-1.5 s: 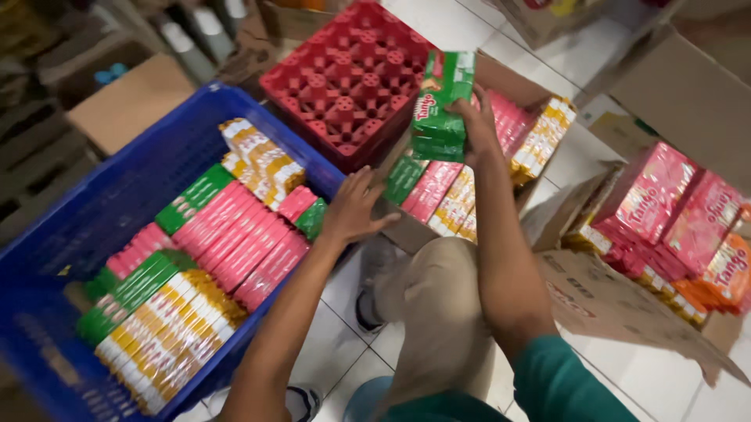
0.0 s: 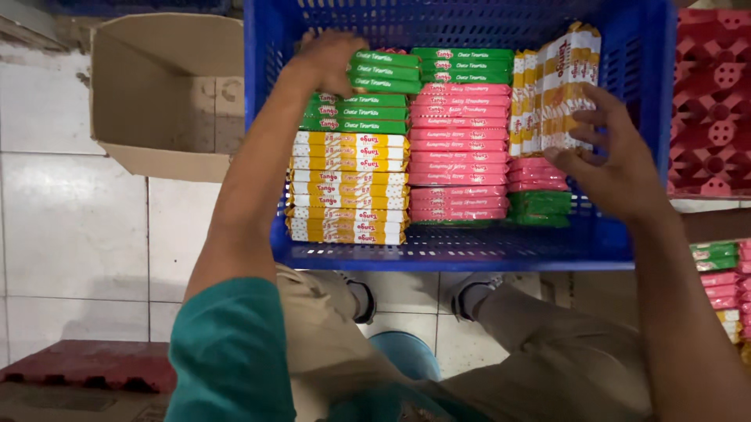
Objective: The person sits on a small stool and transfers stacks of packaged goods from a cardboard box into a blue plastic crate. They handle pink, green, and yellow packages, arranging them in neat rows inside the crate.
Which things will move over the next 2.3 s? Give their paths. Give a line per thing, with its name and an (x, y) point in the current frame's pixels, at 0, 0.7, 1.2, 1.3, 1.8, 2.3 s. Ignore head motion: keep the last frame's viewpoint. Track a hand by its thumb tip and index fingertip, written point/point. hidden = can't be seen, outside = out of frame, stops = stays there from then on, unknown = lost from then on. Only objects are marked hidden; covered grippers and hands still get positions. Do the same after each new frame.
stack of green Tango wafer packs: (371, 71) (349, 74) stops
left hand: (358, 98)/(365, 60) (408, 114)/(415, 72) (400, 115)/(403, 75) (437, 144)/(447, 102) (631, 316)/(670, 294) (621, 315)/(669, 289)
right hand: (553, 152)/(586, 91) (544, 156)/(571, 94) (587, 179)/(610, 118) (604, 185)/(619, 140) outside outside

